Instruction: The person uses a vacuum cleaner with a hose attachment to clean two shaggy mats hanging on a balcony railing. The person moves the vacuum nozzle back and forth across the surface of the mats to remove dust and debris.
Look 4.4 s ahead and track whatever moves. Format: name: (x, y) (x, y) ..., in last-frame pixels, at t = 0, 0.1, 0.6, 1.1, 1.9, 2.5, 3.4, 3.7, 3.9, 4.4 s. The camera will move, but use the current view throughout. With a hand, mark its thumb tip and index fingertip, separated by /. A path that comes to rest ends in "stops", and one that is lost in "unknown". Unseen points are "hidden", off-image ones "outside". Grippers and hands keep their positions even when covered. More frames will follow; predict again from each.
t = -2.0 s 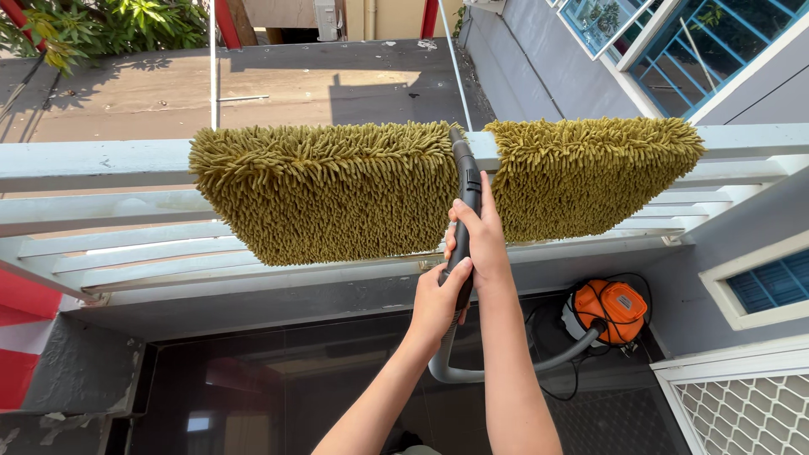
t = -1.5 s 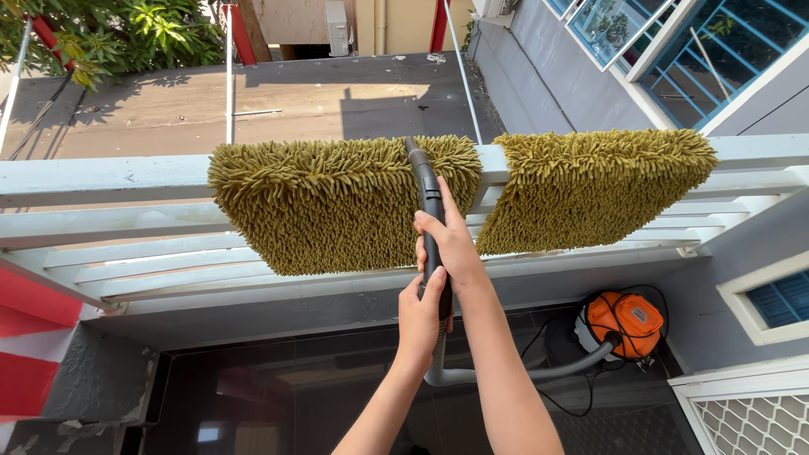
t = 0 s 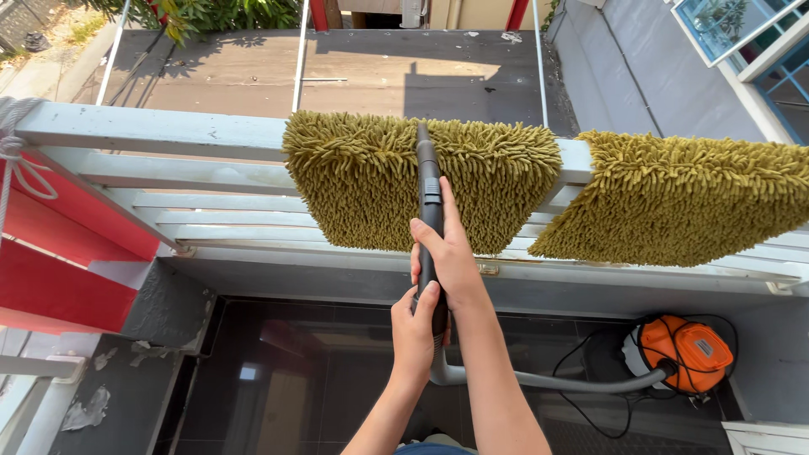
black vacuum nozzle wand with grey hose: (431, 215) (421, 214) (492, 209) (398, 209) (404, 227) (508, 236) (575, 245) (513, 232) (496, 231) (579, 249)
left hand: (432, 282)/(444, 301) (422, 282)/(436, 301) (484, 276)/(487, 300) (413, 278)/(426, 290) (419, 299)/(431, 311) (501, 309)/(506, 326) (555, 318)/(554, 337) (505, 311)/(513, 325) (493, 309)/(500, 325) (569, 333)/(566, 347)
right hand: (414, 225)/(443, 178) (401, 224)/(430, 178) (476, 214)/(509, 178) (382, 225)/(405, 174) (386, 245)/(410, 192) (492, 246)/(523, 203) (560, 251)/(594, 217) (499, 247)/(533, 206) (479, 248)/(508, 203) (567, 264)/(595, 225)

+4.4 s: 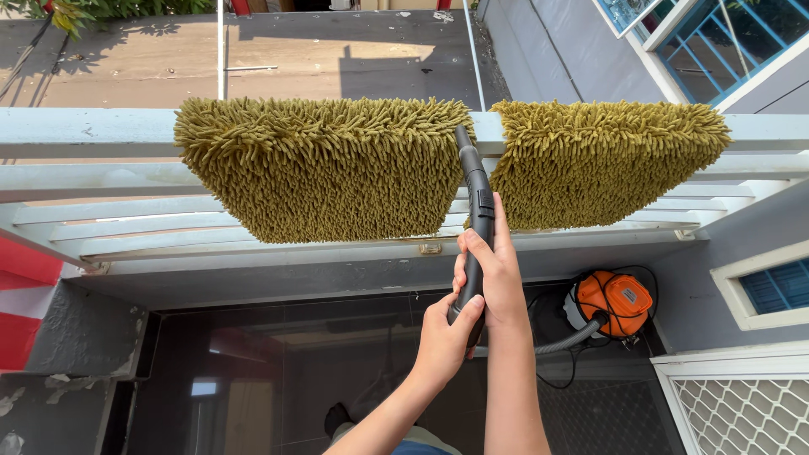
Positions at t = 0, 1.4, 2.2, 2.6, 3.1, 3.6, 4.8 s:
black vacuum nozzle wand with grey hose: (482, 217) (182, 220) (166, 198) (240, 182) (196, 186) (320, 186) (335, 200)
left hand: (479, 299)/(480, 314) (214, 303)/(239, 310) (186, 266)/(220, 281) (255, 254)/(277, 273) (213, 249)/(242, 266) (321, 257)/(330, 287) (328, 278)/(342, 299)
right hand: (468, 233)/(496, 192) (146, 252)/(193, 185) (135, 213)/(180, 153) (223, 197)/(263, 149) (170, 198)/(214, 144) (299, 195)/(343, 151) (316, 212)/(353, 165)

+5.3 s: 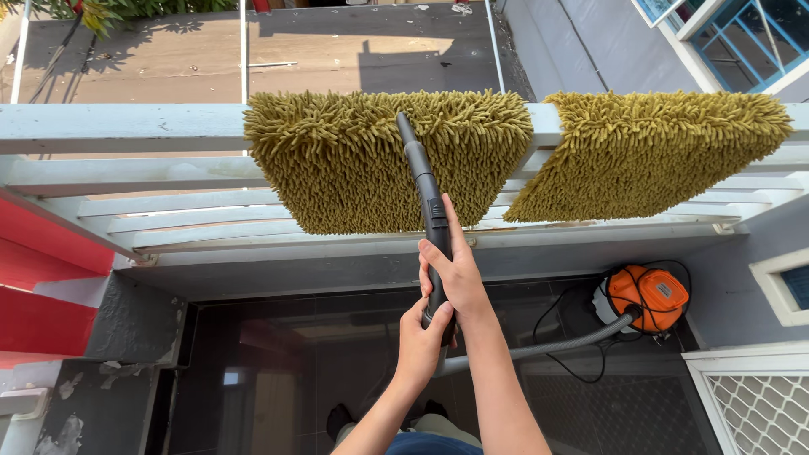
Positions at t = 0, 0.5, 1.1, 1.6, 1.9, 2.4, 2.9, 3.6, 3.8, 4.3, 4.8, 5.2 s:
black vacuum nozzle wand with grey hose: (435, 219) (466, 257) (471, 249) (467, 267) (487, 244) (482, 253) (478, 259) (483, 254) (490, 250) (494, 252) (521, 236) (504, 255)
left hand: (449, 303)/(454, 312) (469, 330)/(475, 353) (475, 325)/(484, 342) (469, 330)/(480, 351) (485, 324)/(493, 339) (480, 324)/(489, 344) (475, 323)/(484, 352) (479, 322)/(489, 349) (486, 320)/(492, 346) (489, 324)/(496, 350) (508, 313)/(510, 336) (498, 320)/(504, 349)
right hand: (421, 245)/(445, 195) (455, 276)/(473, 234) (464, 269)/(481, 225) (457, 279)/(473, 244) (475, 267)/(499, 222) (472, 270)/(493, 230) (469, 273)/(487, 240) (473, 270)/(492, 236) (481, 266)/(501, 230) (484, 270)/(503, 234) (510, 254)/(535, 213) (494, 269)/(512, 237)

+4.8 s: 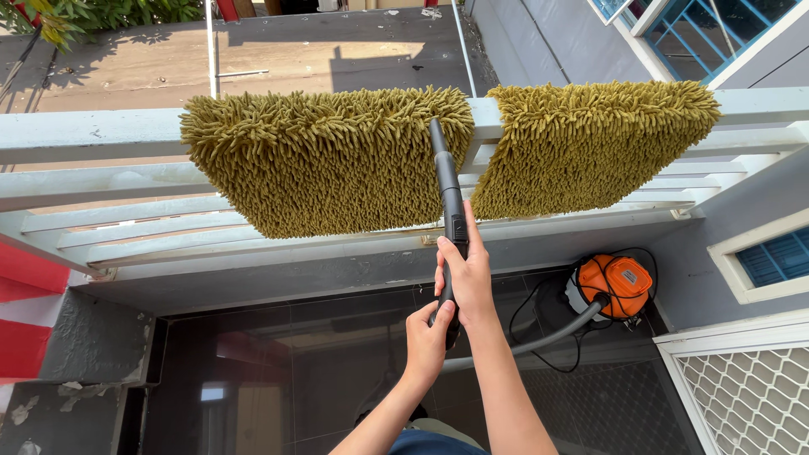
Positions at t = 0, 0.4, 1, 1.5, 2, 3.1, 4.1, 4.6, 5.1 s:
black vacuum nozzle wand with grey hose: (455, 225) (445, 245) (449, 243) (466, 230) (444, 233) (478, 222) (436, 224) (448, 231) (430, 232)
left hand: (448, 302)/(452, 325) (442, 310)/(450, 339) (446, 310)/(454, 337) (454, 302)/(455, 328) (441, 308)/(450, 329) (467, 298)/(466, 321) (431, 301)/(440, 319) (449, 308)/(456, 324) (425, 310)/(433, 328)
right hand: (441, 243)/(466, 201) (433, 259)/(453, 227) (437, 256)/(457, 225) (452, 244)/(478, 211) (431, 250)/(453, 212) (466, 238)/(491, 201) (422, 242)/(448, 201) (437, 250)/(456, 209) (416, 253)/(440, 212)

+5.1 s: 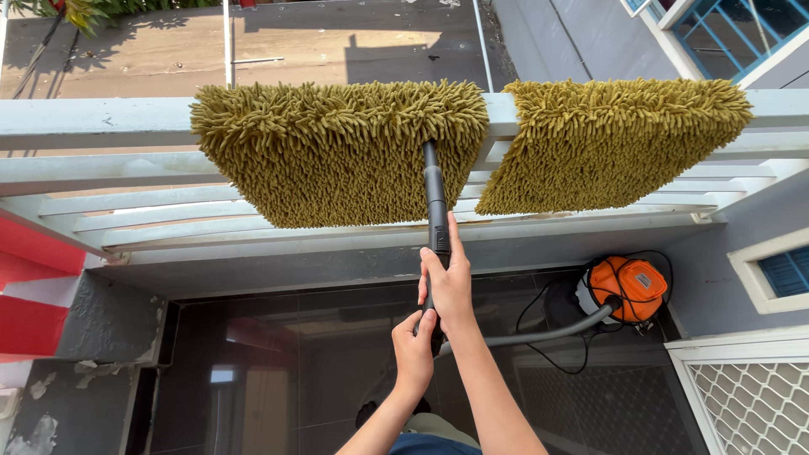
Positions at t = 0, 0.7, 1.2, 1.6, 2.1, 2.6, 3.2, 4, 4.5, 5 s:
black vacuum nozzle wand with grey hose: (439, 231) (482, 231) (415, 236) (459, 234) (473, 236) (489, 238) (457, 238) (442, 241) (445, 238) (471, 239)
left hand: (430, 311)/(438, 329) (469, 304)/(468, 329) (418, 315)/(425, 329) (468, 338)/(460, 326) (487, 339)/(477, 328) (501, 340)/(488, 333) (489, 331)/(475, 327) (473, 333)/(460, 330) (469, 335)/(454, 333) (490, 333)/(474, 332)
right hand: (423, 253)/(449, 212) (468, 245)/(493, 212) (401, 253)/(423, 215) (448, 250)/(446, 242) (473, 246)/(461, 256) (495, 247)/(478, 258) (460, 246)/(448, 257) (444, 247)/(433, 259) (448, 246)/(436, 257) (473, 245)/(460, 256)

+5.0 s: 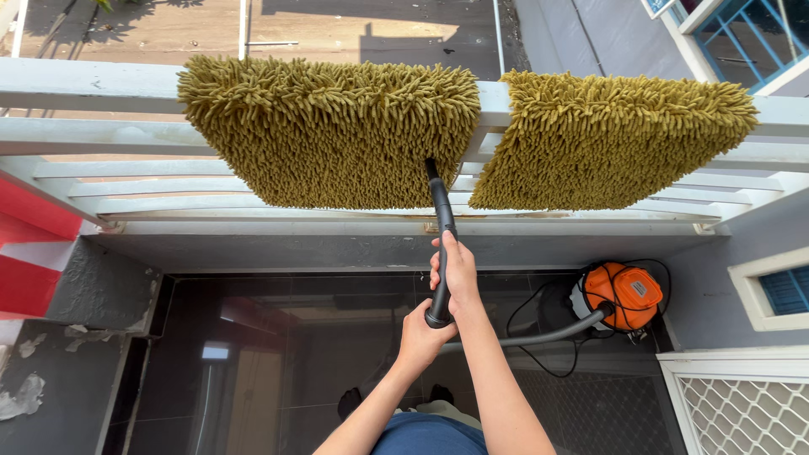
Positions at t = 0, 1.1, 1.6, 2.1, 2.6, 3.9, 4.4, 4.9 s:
black vacuum nozzle wand with grey hose: (446, 227) (452, 230) (411, 228) (428, 228) (415, 228) (444, 229) (398, 229) (429, 228)
left hand: (458, 323)/(442, 321) (456, 325)/(440, 324) (431, 322)/(416, 322) (439, 323)/(424, 322) (433, 320)/(418, 321) (452, 318)/(435, 319) (421, 314)/(407, 317) (440, 314)/(426, 315)
right hand: (448, 233)/(435, 244) (451, 234)/(438, 246) (412, 233)/(402, 246) (429, 234)/(418, 246) (417, 233)/(407, 246) (444, 233)/(433, 245) (399, 232)/(391, 246) (430, 230)/(419, 243)

